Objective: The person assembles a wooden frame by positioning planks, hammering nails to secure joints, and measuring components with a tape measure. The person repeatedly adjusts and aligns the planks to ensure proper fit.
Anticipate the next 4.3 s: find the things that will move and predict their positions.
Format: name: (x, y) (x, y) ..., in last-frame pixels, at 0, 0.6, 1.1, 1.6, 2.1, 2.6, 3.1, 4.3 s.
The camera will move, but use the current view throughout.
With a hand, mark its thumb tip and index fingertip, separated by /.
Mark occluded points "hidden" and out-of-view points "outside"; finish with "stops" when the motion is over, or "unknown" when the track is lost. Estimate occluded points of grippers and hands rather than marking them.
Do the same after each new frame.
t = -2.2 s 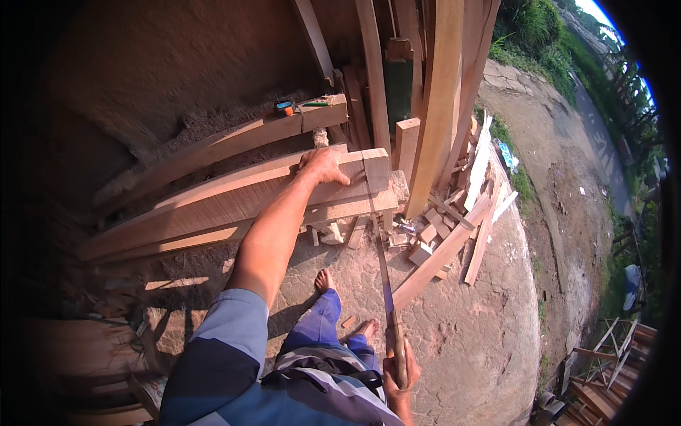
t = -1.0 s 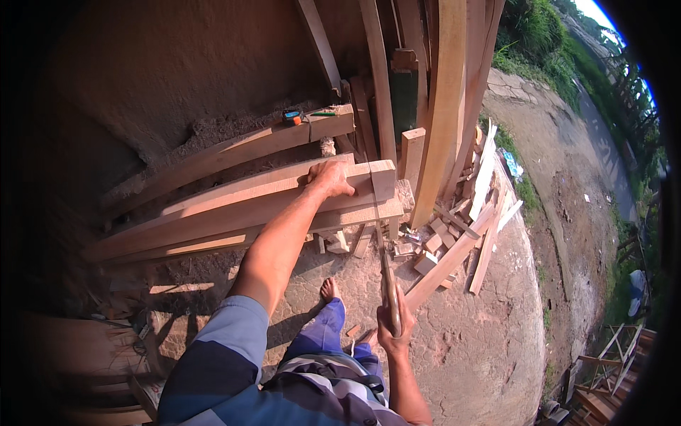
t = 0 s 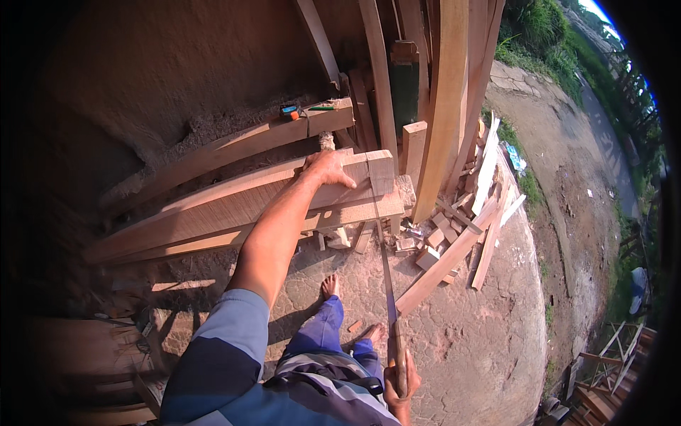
hand saw with wooden handle: (392, 304) (386, 289) (391, 302) (392, 300) (392, 291) (388, 265) (382, 231) (439, 213)
long wooden plank: (245, 208) (245, 208) (245, 207) (244, 206) (243, 205) (243, 206) (245, 210) (287, 208)
left hand: (350, 187)/(344, 164) (351, 190)/(343, 164) (351, 187)/(342, 165) (351, 188)/(344, 166) (351, 185)/(344, 163) (351, 186)/(345, 167) (349, 188)/(343, 164) (400, 193)/(389, 173)
right hand: (387, 357)/(403, 335) (385, 331)/(399, 308) (389, 354)/(405, 334) (388, 350)/(403, 331) (389, 340)/(406, 320) (385, 310)/(400, 290) (378, 268)/(392, 245) (433, 244)/(446, 218)

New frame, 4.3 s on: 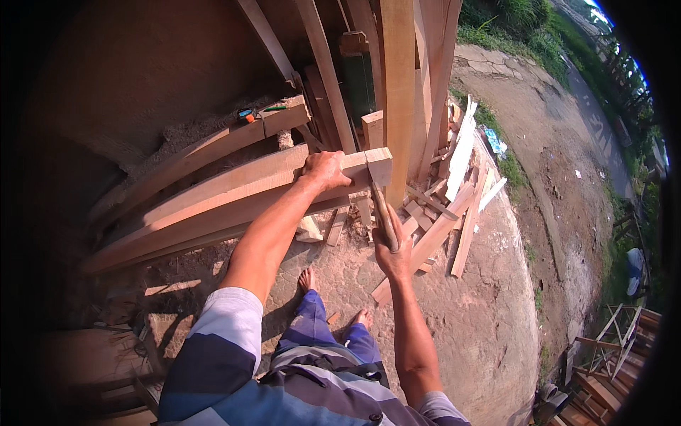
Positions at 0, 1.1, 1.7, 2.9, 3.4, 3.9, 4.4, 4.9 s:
hand saw with wooden handle: (379, 202) (381, 210) (375, 191) (391, 225) (407, 208) (394, 154) hidden hidden
long wooden plank: (240, 208) (238, 207) (238, 210) (233, 213) (229, 214) (215, 234) (176, 237) (170, 247)
left hand: (348, 184)/(337, 165) (349, 184)/(336, 164) (349, 184)/(336, 164) (352, 185)/(339, 163) (358, 185)/(345, 164) (360, 173)/(356, 155) (173, 227)/(157, 237) (129, 243)/(142, 254)
right hand: (374, 234)/(387, 206) (379, 249)/(390, 221) (374, 230)/(384, 203) (384, 251)/(399, 234) (395, 208)/(414, 199) (382, 148)/(394, 151) (374, 161)/(387, 141) (364, 165)/(379, 151)

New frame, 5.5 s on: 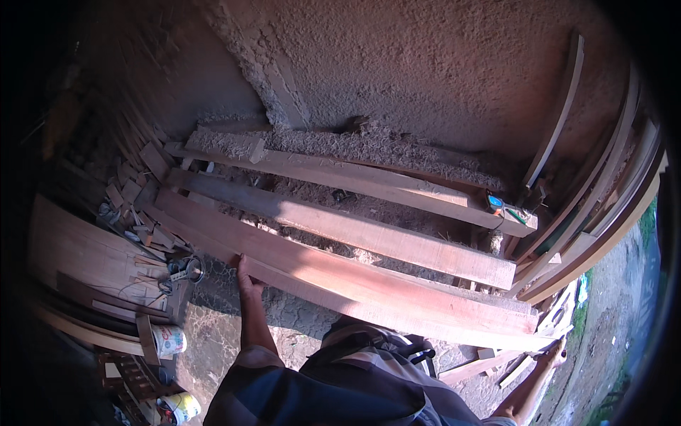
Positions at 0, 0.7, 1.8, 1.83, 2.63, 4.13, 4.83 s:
hand saw with wooden handle: (560, 347) (507, 385) (448, 411) (447, 412) (448, 417) hidden hidden
long wooden plank: (335, 288) (346, 348) (189, 333) (191, 332) (446, 291) (308, 267) (318, 268)
left hand: (241, 256)/(250, 253) (213, 324)/(219, 303) (141, 354)/(149, 309) (146, 350)/(153, 306) (322, 320)/(310, 296) (305, 250)/(269, 261) (316, 246)/(279, 257)
right hand: (562, 336)/(561, 341) (521, 378)/(522, 375) (463, 409)/(466, 409) (463, 409)/(466, 409) (463, 414)/(466, 416) (519, 287)/(522, 285) (541, 301)/(541, 300)

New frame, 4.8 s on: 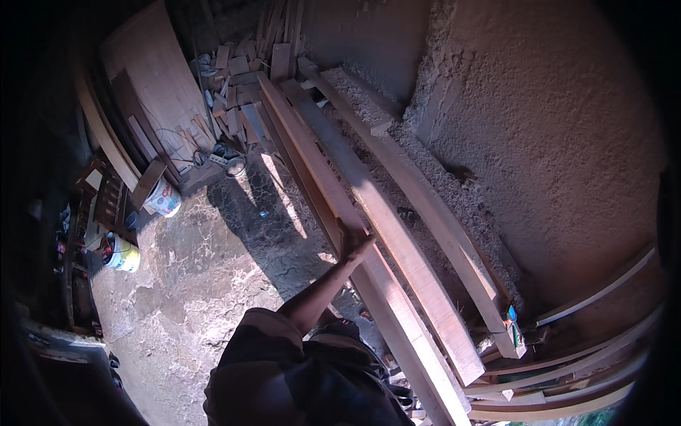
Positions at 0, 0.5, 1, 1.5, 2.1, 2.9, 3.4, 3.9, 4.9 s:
long wooden plank: (360, 250) (417, 345) (422, 358) (417, 343) (418, 345) (418, 339) (417, 337) (418, 330) (420, 326)
left hand: (375, 234)/(337, 217) (430, 410)/(461, 403) (451, 417)/(469, 413) (460, 408)/(478, 409) (459, 416)/(477, 412) (456, 410)/(480, 404) (467, 393)/(466, 391) (467, 384)/(467, 384) (464, 389)/(469, 385)
right hand: (480, 413)/(479, 412) outside outside outside outside outside outside outside outside

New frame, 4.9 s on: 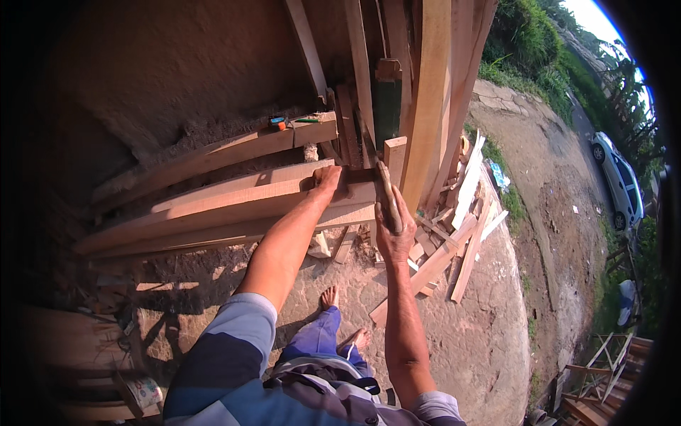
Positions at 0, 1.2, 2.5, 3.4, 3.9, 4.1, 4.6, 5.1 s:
hand saw with wooden handle: (380, 176) (384, 192) (390, 274) (383, 199) (380, 181) (390, 274) (392, 265) (389, 239)
left hand: (336, 184)/(336, 179) (332, 183)/(333, 181) (351, 192)/(344, 175) (338, 180)/(338, 177) (337, 178)/(338, 173) (344, 186)/(345, 173) stops
right hand: (380, 210)/(395, 190) (380, 219)/(396, 198) (388, 340)/(409, 321) (380, 229)/(394, 206) (376, 211)/(388, 187) (386, 347)/(408, 327) (390, 324)/(408, 302) (383, 289)/(401, 265)

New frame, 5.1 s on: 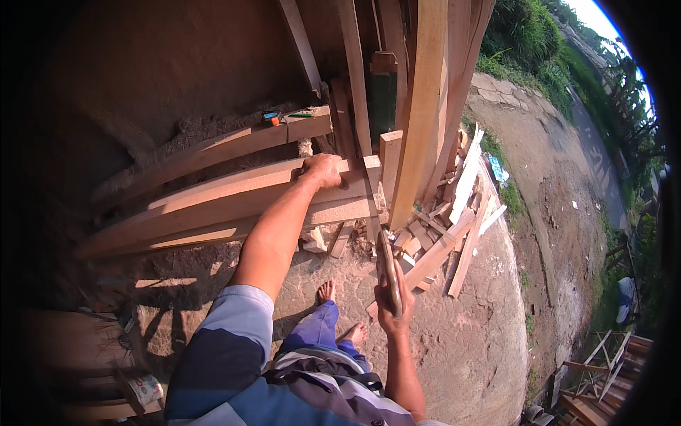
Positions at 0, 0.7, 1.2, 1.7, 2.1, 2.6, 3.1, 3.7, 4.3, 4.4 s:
hand saw with wooden handle: (382, 236) (382, 278) (383, 281) (382, 261) (372, 185) (371, 181) (371, 184) (368, 180) (370, 184) (378, 226)
right hand: (376, 287)/(394, 262) (380, 346)/(398, 324) (379, 353)/(401, 331) (377, 324)/(395, 299) (365, 211)/(378, 186) (366, 208)/(381, 183) (365, 207)/(379, 180) (363, 204)/(378, 180) (366, 216)/(379, 191) (374, 271)/(388, 245)

